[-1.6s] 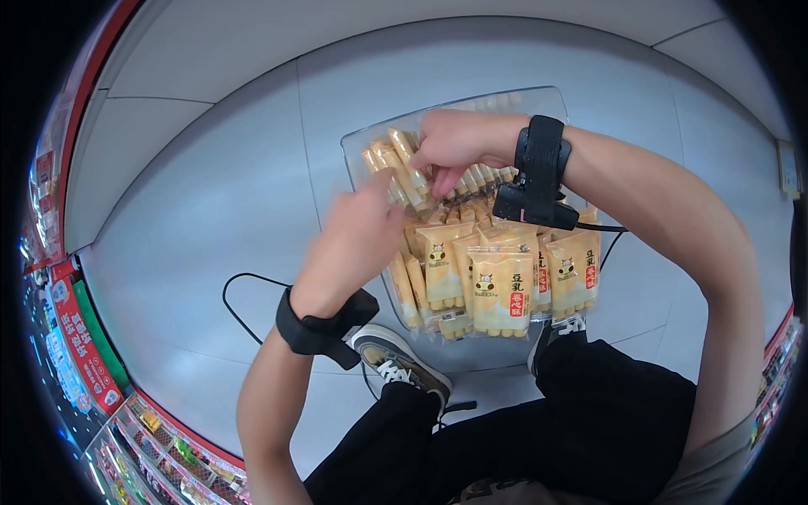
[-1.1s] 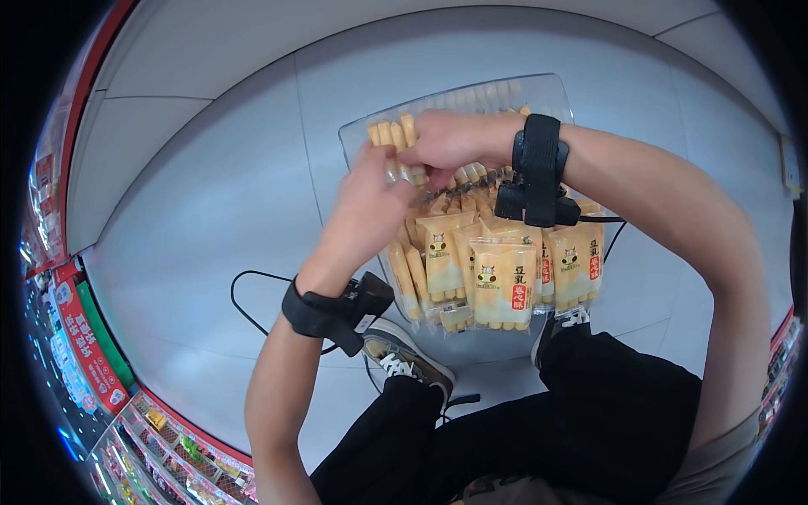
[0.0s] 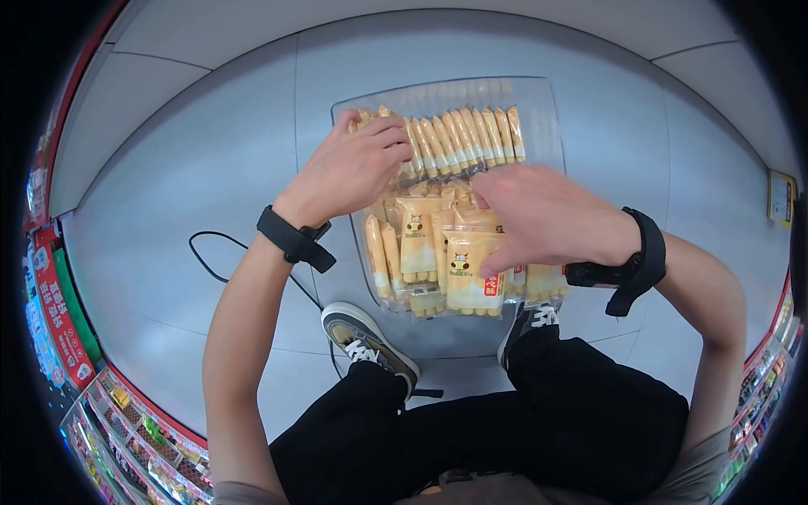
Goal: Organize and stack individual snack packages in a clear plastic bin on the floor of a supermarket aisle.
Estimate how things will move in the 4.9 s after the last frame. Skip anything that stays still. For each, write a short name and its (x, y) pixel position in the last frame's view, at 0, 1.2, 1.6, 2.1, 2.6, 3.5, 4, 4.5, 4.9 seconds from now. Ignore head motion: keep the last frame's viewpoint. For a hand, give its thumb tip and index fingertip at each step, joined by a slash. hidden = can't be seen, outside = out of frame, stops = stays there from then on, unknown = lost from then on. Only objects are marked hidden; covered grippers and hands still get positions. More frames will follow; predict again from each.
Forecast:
bunch of yellow snack packs: (475, 271) (419, 140) (419, 146) (402, 132) hidden hidden hidden hidden hidden
bunch of yellow snack packs: (500, 234) (500, 234) (500, 234) (501, 257) (490, 191) (449, 137) stops
left hand: (391, 166)/(402, 156) (385, 153)/(400, 145) (412, 173)/(425, 151) (429, 193)/(430, 152) (410, 180)/(426, 155) (409, 174)/(426, 152) (434, 132)/(422, 132) (422, 115)/(417, 108) (402, 145)/(427, 120)
right hand: (495, 267)/(502, 211) (421, 152)/(437, 155) (445, 166)/(431, 158) (508, 257)/(500, 199) (479, 183)/(487, 161) (451, 142)/(469, 143) (447, 170)/(462, 159) (457, 166)/(473, 156) (431, 150)/(469, 162)

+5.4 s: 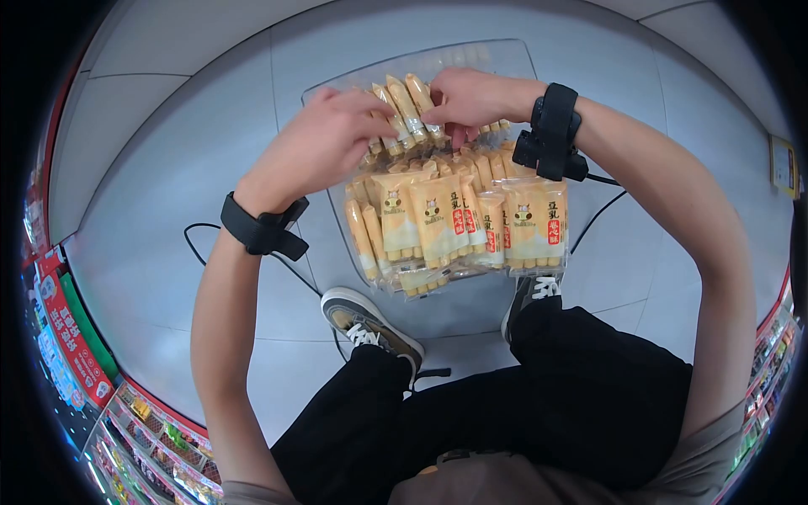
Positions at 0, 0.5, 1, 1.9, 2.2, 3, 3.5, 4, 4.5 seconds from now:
bunch of yellow snack packs: (535, 225) (535, 225) (535, 225) (500, 125) (458, 109) (454, 95) (447, 103) (446, 103) (440, 99)
left hand: (368, 142)/(391, 134) (367, 157)/(384, 129) (403, 128)/(426, 119) (390, 135)/(426, 123) (390, 138)/(432, 124) (386, 132)/(425, 118) (393, 143)/(430, 139) (391, 139)/(424, 138) (396, 148)/(424, 147)
right hand: (423, 118)/(447, 127) (428, 121)/(430, 131) (491, 169)/(500, 133) (498, 112)/(518, 88) (455, 116)/(481, 82) (448, 138)/(475, 108) (446, 163)/(460, 117) (467, 152)/(468, 120) (445, 145)/(464, 109)

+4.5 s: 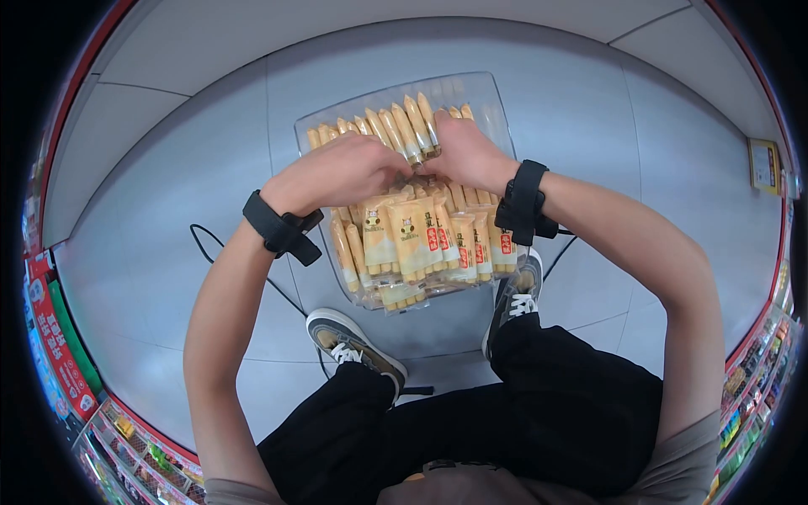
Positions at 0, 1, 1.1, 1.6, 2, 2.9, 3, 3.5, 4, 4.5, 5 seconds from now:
bunch of yellow snack packs: (356, 128) (350, 150) (351, 148) (352, 146) (352, 144) hidden hidden hidden hidden hidden hidden
bunch of yellow snack packs: (417, 128) (410, 133) (410, 132) (408, 130) (409, 128) (420, 129) (421, 129) (419, 128) (423, 140) stops
left hand: (377, 172)/(402, 172) (341, 199)/(348, 164) (341, 192)/(348, 161) (353, 183)/(353, 158) (358, 181)/(351, 161) (381, 180)/(371, 150) (386, 180)/(373, 149) (377, 175)/(376, 147) (400, 139)/(441, 129) (397, 145)/(436, 132) (391, 145)/(436, 132)
right hand: (421, 170)/(438, 136) (421, 179)/(434, 123) (420, 179)/(436, 113) (408, 173)/(437, 100) (409, 175)/(438, 115) (428, 176)/(438, 132) (435, 178)/(443, 140) (425, 173)/(438, 137) (449, 162)/(435, 145) (427, 246)/(437, 189) (411, 257)/(429, 204)

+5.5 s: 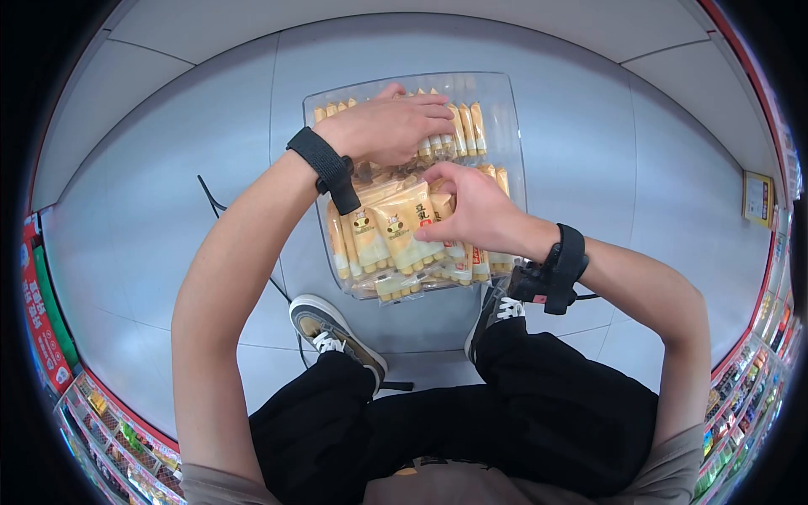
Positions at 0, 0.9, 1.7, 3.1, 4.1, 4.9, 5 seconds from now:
bunch of yellow snack packs: (408, 227) (478, 123) (462, 115) (463, 128) stops
bunch of yellow snack packs: (477, 261) (477, 261) (477, 261) (466, 244) (483, 114) (494, 111) (497, 111)
left hand: (401, 136)/(447, 129) (399, 135)/(446, 130) (393, 137)/(442, 132) (413, 134)/(465, 137) (408, 137)/(459, 134) (421, 142)/(472, 129) (416, 136)/(473, 127)
right hand: (418, 237)/(428, 185) (475, 124)/(492, 106) (455, 134)/(470, 128) (455, 266)/(478, 211) (484, 109)/(511, 75) (497, 123)/(517, 129) (505, 125)/(525, 131)

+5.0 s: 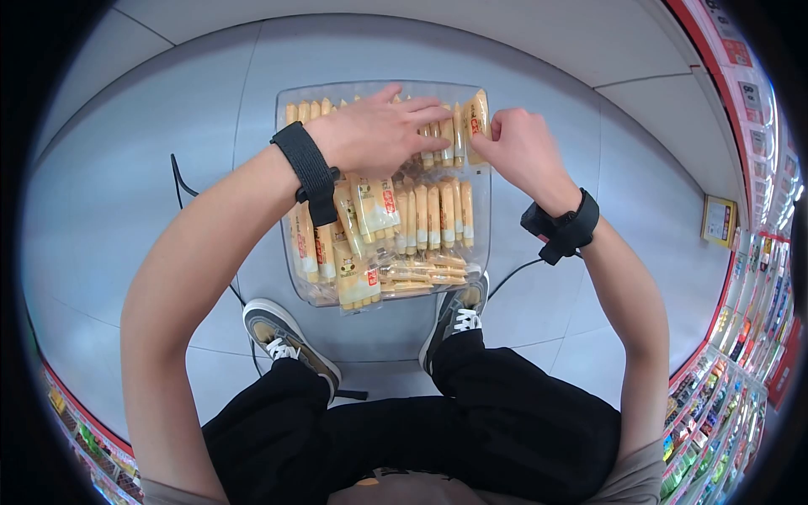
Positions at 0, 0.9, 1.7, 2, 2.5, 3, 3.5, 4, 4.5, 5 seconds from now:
bunch of yellow snack packs: (475, 125) (467, 122) (522, 127) (507, 133) (507, 138) (506, 138) (494, 128) (494, 127) (478, 124) (472, 119)
left hand: (389, 142)/(447, 138) (406, 148)/(447, 148) (423, 150)/(445, 151) (429, 144)/(445, 150) (441, 131)/(472, 130) (428, 145)/(456, 145) (433, 145)/(441, 145) (418, 139)/(446, 136) (385, 140)/(426, 128) (290, 170)/(302, 130)
right hand: (479, 139)/(497, 147) (471, 156)/(477, 153) (518, 139)/(534, 149) (506, 151)/(519, 159) (503, 156)/(514, 161) (501, 156)/(513, 159) (489, 144)/(500, 151) (491, 141)/(498, 152) (471, 149)/(474, 148) (447, 147)/(434, 125)

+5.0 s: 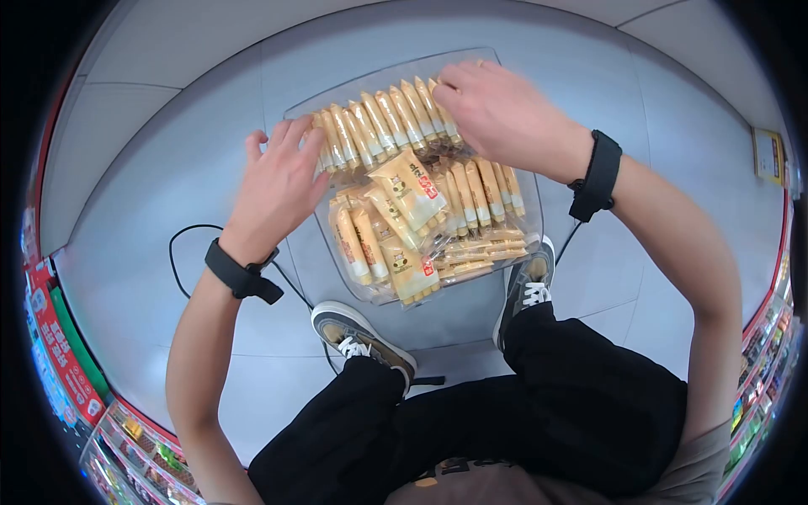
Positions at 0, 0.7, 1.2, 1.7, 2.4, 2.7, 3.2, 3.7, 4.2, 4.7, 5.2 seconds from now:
bunch of yellow snack packs: (491, 81) (474, 76) (474, 76) (473, 76) (475, 74) (472, 76) (473, 84) (475, 89) (485, 101) (530, 124) (507, 117)
left hand: (319, 176)/(320, 135) (355, 182)/(365, 128) (360, 170)/(372, 147) (356, 165)/(364, 148) (355, 151)/(365, 135) (419, 153)/(427, 142) (416, 159)/(421, 145) (449, 135)/(468, 117) (480, 126)/(480, 116) (472, 132)/(472, 130) (471, 126)/(472, 128)
right hand: (475, 117)/(454, 97) (457, 140)/(426, 92) (434, 145)/(433, 111) (484, 113)/(489, 106) (469, 119)/(478, 129) (465, 120)/(473, 123) (460, 128)/(472, 114) (499, 113)/(513, 115) (504, 109)/(510, 103) (551, 105)/(577, 122) (523, 112)/(544, 123)

